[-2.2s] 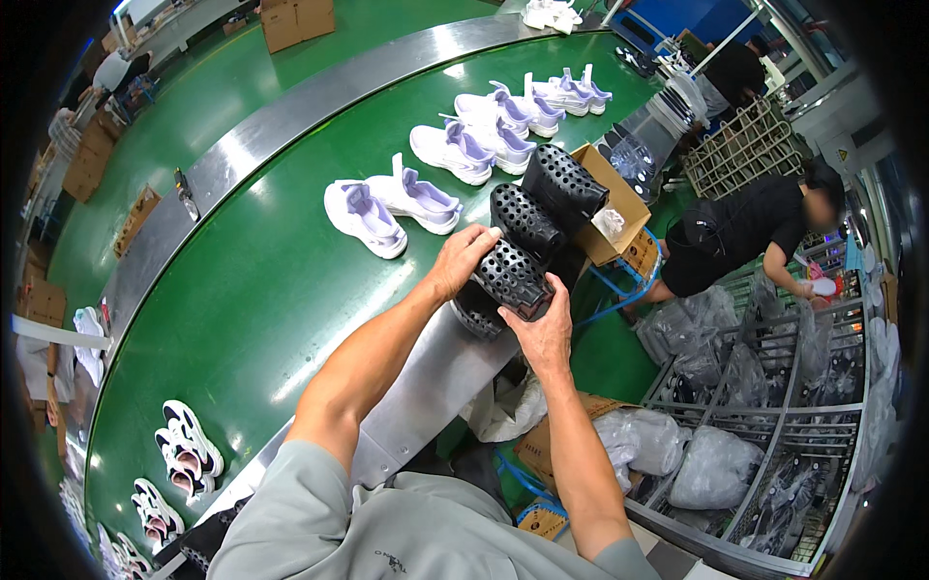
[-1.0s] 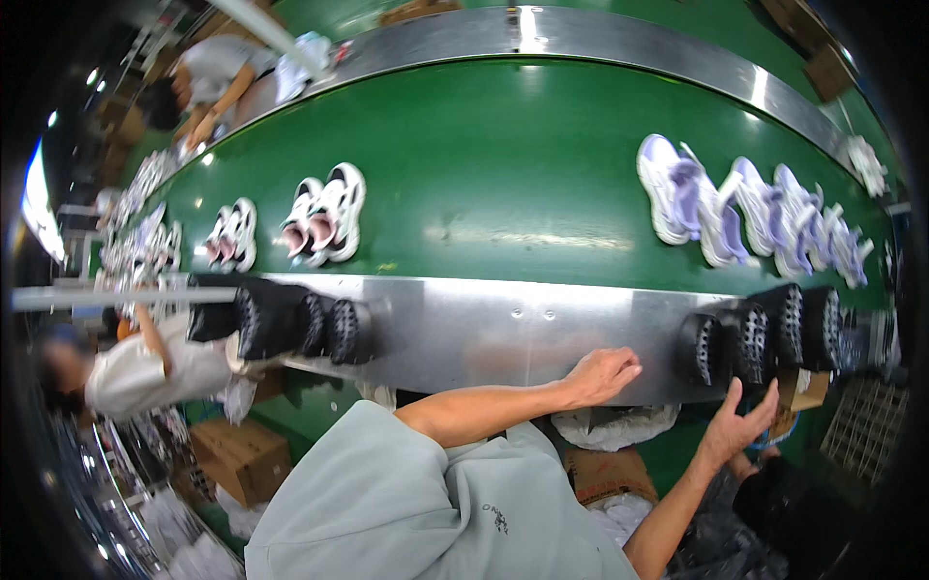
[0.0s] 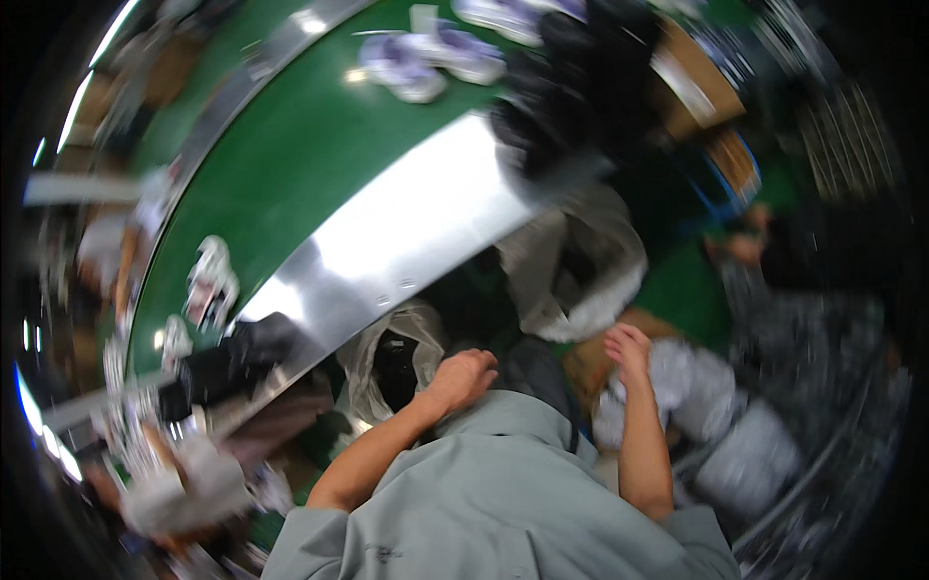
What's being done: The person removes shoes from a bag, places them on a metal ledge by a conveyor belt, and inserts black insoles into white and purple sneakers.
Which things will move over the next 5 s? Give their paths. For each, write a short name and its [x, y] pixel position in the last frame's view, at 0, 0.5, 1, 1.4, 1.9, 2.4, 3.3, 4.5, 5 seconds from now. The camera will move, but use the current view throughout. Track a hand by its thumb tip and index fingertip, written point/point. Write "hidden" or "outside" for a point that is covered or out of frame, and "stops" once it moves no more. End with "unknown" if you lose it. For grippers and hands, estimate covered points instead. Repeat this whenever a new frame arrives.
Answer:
stack of black perforated shoe inserts: hidden hidden [542, 267] [542, 267] [535, 275] [532, 281] [539, 313] [384, 322] [222, 329]
left hand: [493, 377]/[493, 367] [530, 325]/[538, 317] [517, 292]/[520, 285] [530, 285]/[529, 281] [528, 257]/[523, 265] [532, 263]/[524, 268] [536, 292]/[539, 289] [352, 314]/[374, 277] [294, 375]/[288, 378]
right hand: [614, 330]/[615, 325] [540, 352]/[552, 347] [533, 318]/[539, 309] [547, 277]/[556, 277] [542, 266]/[551, 271] [550, 274]/[545, 274] [554, 329]/[544, 328] [368, 303]/[380, 275] [204, 299]/[209, 298]

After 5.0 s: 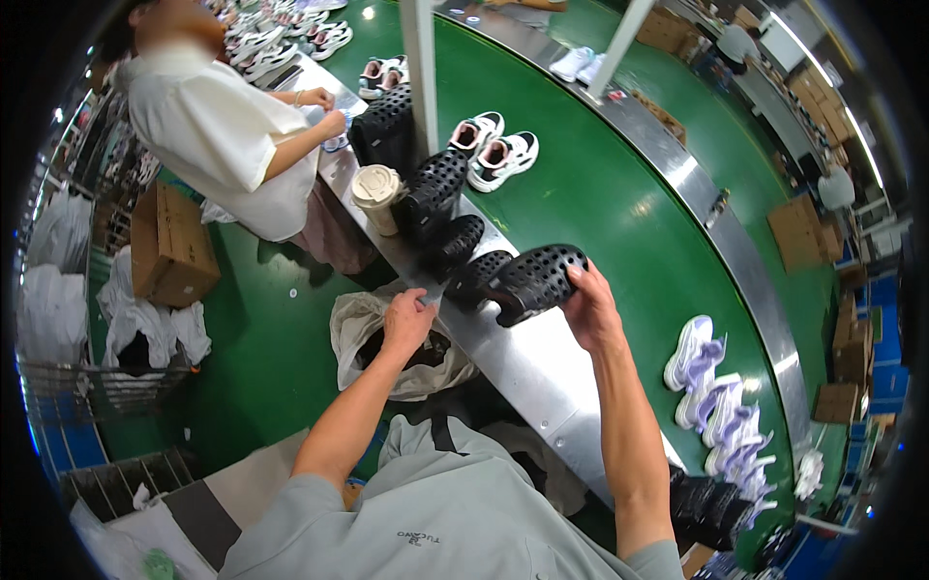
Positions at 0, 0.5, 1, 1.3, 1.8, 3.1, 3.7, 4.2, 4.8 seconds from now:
stack of black perforated shoe inserts: [534, 283] [467, 239] stops
white and purple sneaker: [691, 352] [691, 352] [691, 352] [691, 352] [691, 352] [597, 359] [587, 355] stops
white and purple sneaker: [705, 397] [705, 397] [705, 397] [705, 397] [705, 397] [624, 398] [636, 394] [630, 387] [630, 395]
black perforated shoe insert: hidden hidden hidden hidden hidden hidden [691, 502] [570, 467] [616, 406]
left hand: [433, 308]/[422, 293] [453, 304]/[442, 296] [445, 296]/[436, 300] [444, 352]/[443, 353] [658, 394]/[681, 386] [580, 410]/[606, 391] [614, 443]/[629, 432] [572, 468]/[602, 455] [625, 392]/[626, 391]
right hand: [574, 265]/[561, 253] [498, 218]/[485, 210] [513, 226]/[528, 215] [607, 388]/[627, 383] [585, 429]/[612, 430] [671, 507]/[683, 521] [674, 513]/[680, 527] [575, 492]/[584, 498] [607, 410]/[615, 419]

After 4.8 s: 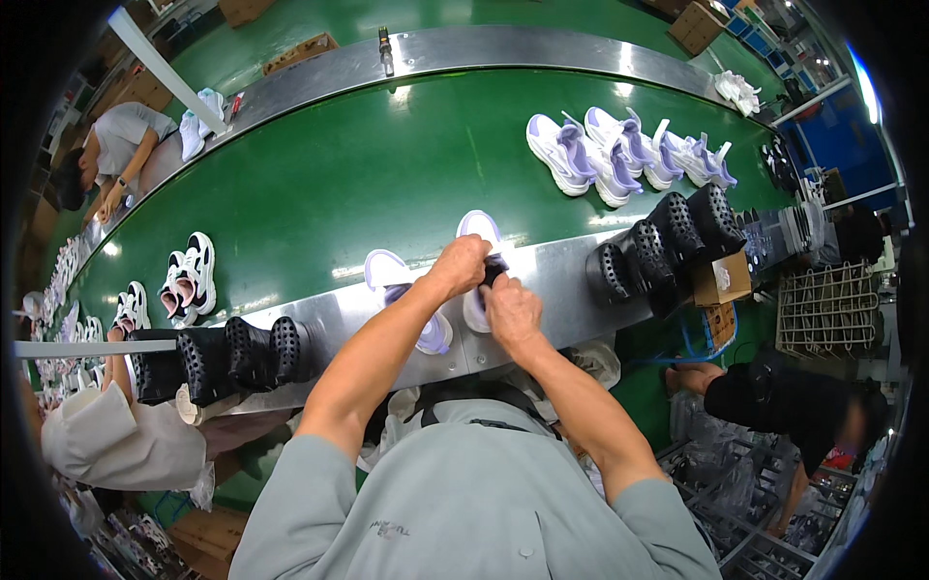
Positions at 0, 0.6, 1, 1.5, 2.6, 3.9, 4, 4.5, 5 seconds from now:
white and purple sneaker: [402, 297] [402, 297] [403, 301] [424, 292] [419, 274] [420, 303] [420, 301] [426, 285] [417, 316]
white and purple sneaker: [480, 261] [486, 265] [484, 270] [458, 294] [476, 284] stops
black perforated shoe insert: hidden hidden hidden [235, 351] [452, 342] [415, 322] [407, 320] hidden hidden
left hand: [479, 261]/[480, 258] [486, 285]/[462, 268] [447, 351]/[418, 328] [266, 375]/[244, 376] [432, 300]/[423, 295] [404, 331]/[394, 303] [401, 324]/[391, 303] [423, 327]/[427, 308] [413, 357]/[416, 336]
right hand: [484, 291]/[500, 287] [502, 284]/[516, 279] [500, 283]/[512, 271] [485, 315]/[503, 313] [456, 369]/[492, 355] [436, 314]/[420, 307] [431, 319]/[415, 315] [440, 275]/[437, 276] [425, 282]/[423, 290]

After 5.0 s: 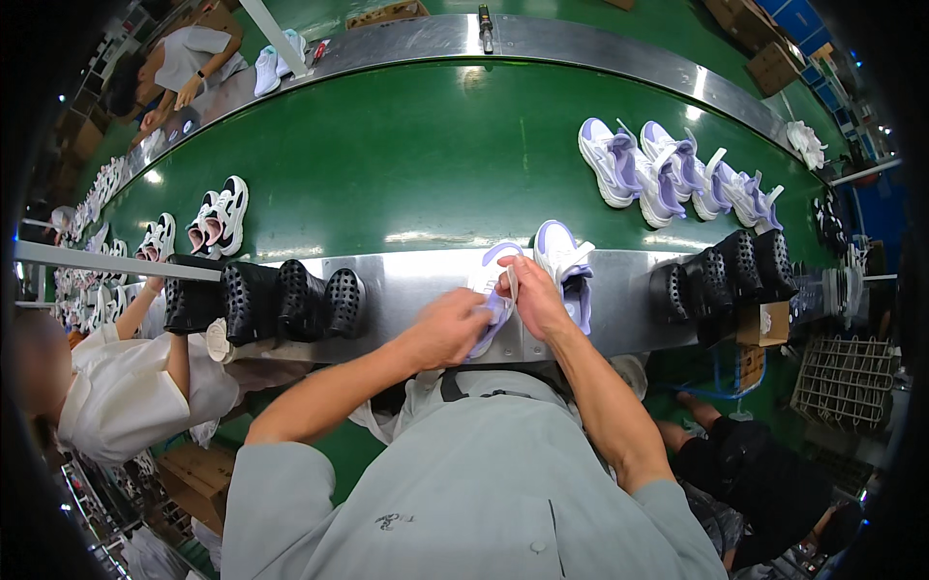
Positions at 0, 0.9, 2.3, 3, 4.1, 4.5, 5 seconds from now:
white and purple sneaker: [491, 294] [480, 315] [476, 330] [486, 283] stops
white and purple sneaker: [566, 273] [566, 273] [566, 273] [566, 273] [579, 275] [600, 283] [585, 290]
left hand: [481, 335]/[489, 314] [432, 302]/[458, 263] [441, 314]/[471, 279] [465, 312]/[450, 300] [570, 302]/[554, 279] [559, 300]/[553, 284] [575, 320]/[581, 312]
right hand: [510, 262]/[504, 270] [500, 308]/[504, 306] [487, 318]/[496, 317] [490, 323]/[508, 318] [591, 285]/[587, 264] [577, 306]/[582, 286] [583, 321]/[593, 319]

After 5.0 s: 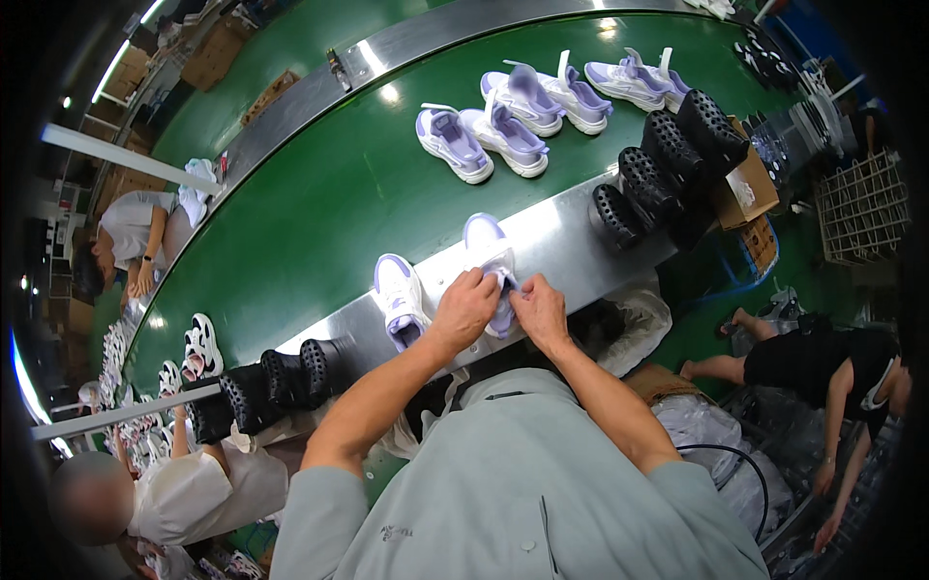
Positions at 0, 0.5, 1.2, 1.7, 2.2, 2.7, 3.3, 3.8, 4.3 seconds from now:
white and purple sneaker: [401, 300] [401, 300] [401, 300] [401, 300] [402, 301] [388, 288] [279, 296] stops
white and purple sneaker: [491, 268] [483, 266] [481, 279] [477, 278] [468, 286] [422, 273] [309, 274] stops
white and purple sneaker: [454, 144] [454, 144] [454, 144] [454, 144] [454, 144] [454, 144] [414, 149] [426, 170] [408, 291]
white and purple sneaker: [508, 141] [508, 141] [508, 141] [508, 141] [508, 141] [508, 141] [508, 141] [471, 148] [462, 270]
left hand: [495, 301]/[497, 290] [483, 310]/[470, 309] [471, 298]/[463, 305] [466, 301]/[464, 311] [438, 354]/[432, 332] [427, 328]/[416, 315] [457, 205]/[454, 183] [496, 189]/[476, 183] [461, 344]/[454, 319]
right hand: [512, 294]/[525, 287] [489, 308]/[498, 305] [487, 263]/[493, 273] [487, 299]/[487, 308] [489, 306]/[500, 287] [499, 280]/[507, 249] [529, 283]/[544, 252] [518, 289]/[533, 255] [566, 260]/[583, 237]

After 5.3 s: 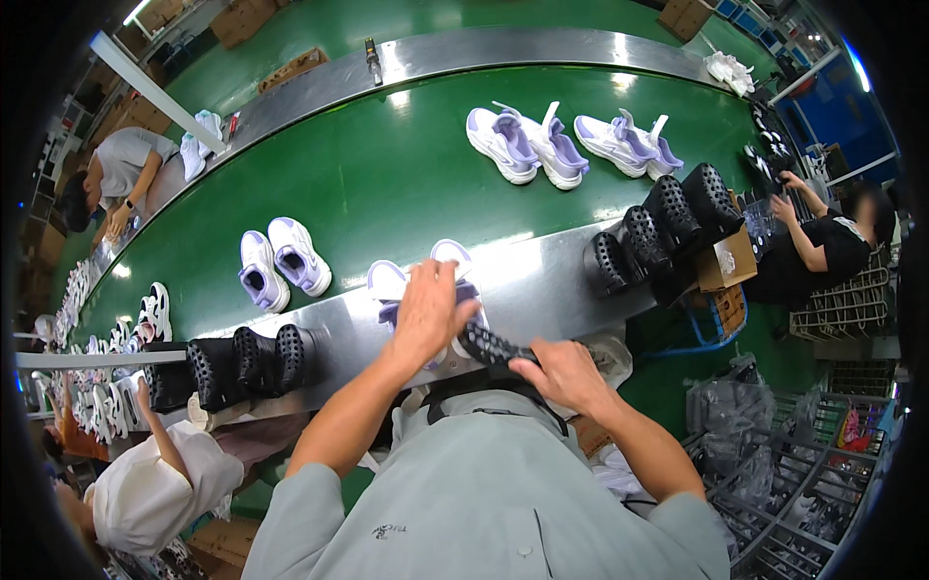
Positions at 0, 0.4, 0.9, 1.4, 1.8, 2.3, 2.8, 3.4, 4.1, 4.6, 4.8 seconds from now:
white and purple sneaker: [390, 291] [390, 291] [390, 291] [409, 302] [377, 304] [377, 304] [410, 282] [400, 285] [399, 303] [405, 312] [398, 304]
white and purple sneaker: [456, 277] [471, 275] [470, 281] [464, 292] [460, 302] [429, 293] stops
black perforated shoe insert: [493, 347] [494, 296] [483, 290] [477, 299] hidden hidden hidden hidden hidden hidden hidden
black perforated shoe insert: hidden hidden hidden hidden [242, 358] [333, 317] [428, 348] [439, 318] [417, 314] hidden hidden
left hand: [476, 317]/[470, 280] [479, 288]/[477, 286] [475, 305]/[452, 259] [420, 329]/[405, 312] [285, 370]/[261, 371] [350, 360]/[318, 346] [418, 313]/[415, 304] [426, 302]/[423, 294] [414, 330]/[394, 299] [392, 334]/[385, 315] [399, 337]/[389, 314]
right hand: [511, 370]/[534, 362] [483, 318]/[501, 311] [489, 306]/[501, 292] [485, 307]/[493, 290] [479, 335]/[501, 332] [390, 326]/[393, 325] [436, 366]/[465, 348] [450, 329]/[470, 322] [435, 326]/[444, 295] [425, 329]/[407, 327] [414, 319]/[406, 304]

